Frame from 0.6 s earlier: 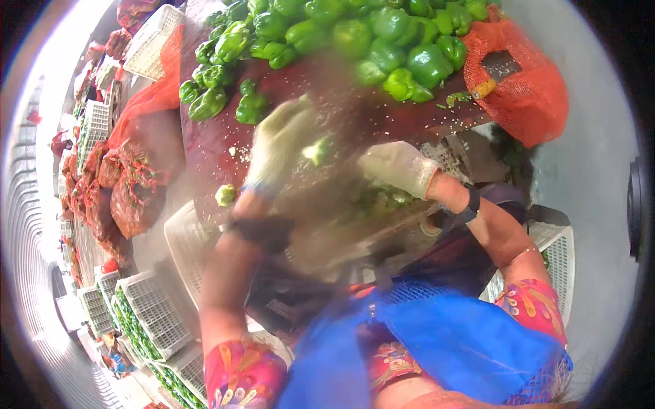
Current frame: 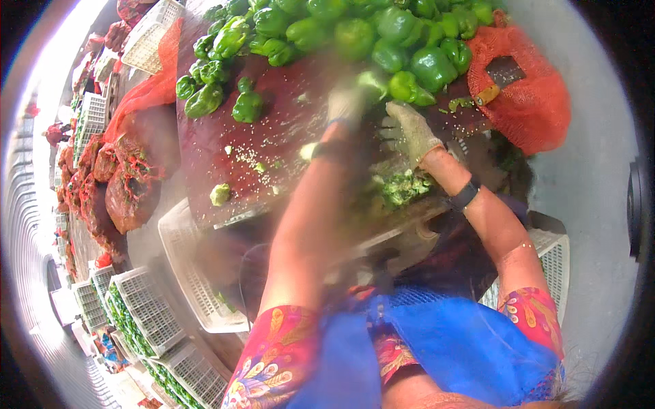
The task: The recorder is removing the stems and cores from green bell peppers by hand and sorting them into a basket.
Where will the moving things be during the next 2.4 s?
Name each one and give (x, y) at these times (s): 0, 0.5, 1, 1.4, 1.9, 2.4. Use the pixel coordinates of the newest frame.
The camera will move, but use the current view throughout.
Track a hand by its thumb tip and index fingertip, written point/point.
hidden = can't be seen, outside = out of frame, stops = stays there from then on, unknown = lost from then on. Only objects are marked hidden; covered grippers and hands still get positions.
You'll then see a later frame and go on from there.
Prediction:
green bell pepper: (372, 85) (364, 116) (384, 124) (377, 113) (384, 125) (369, 120)
left hand: (373, 83)/(370, 82) (362, 122)/(350, 109) (374, 130)/(367, 114) (363, 117)/(357, 107) (369, 118)/(366, 115) (325, 106)/(332, 108)
right hand: (386, 106)/(383, 105) (376, 102)/(363, 103) (376, 100)/(371, 105) (371, 95)/(366, 99) (380, 94)/(368, 92) (372, 110)/(360, 92)

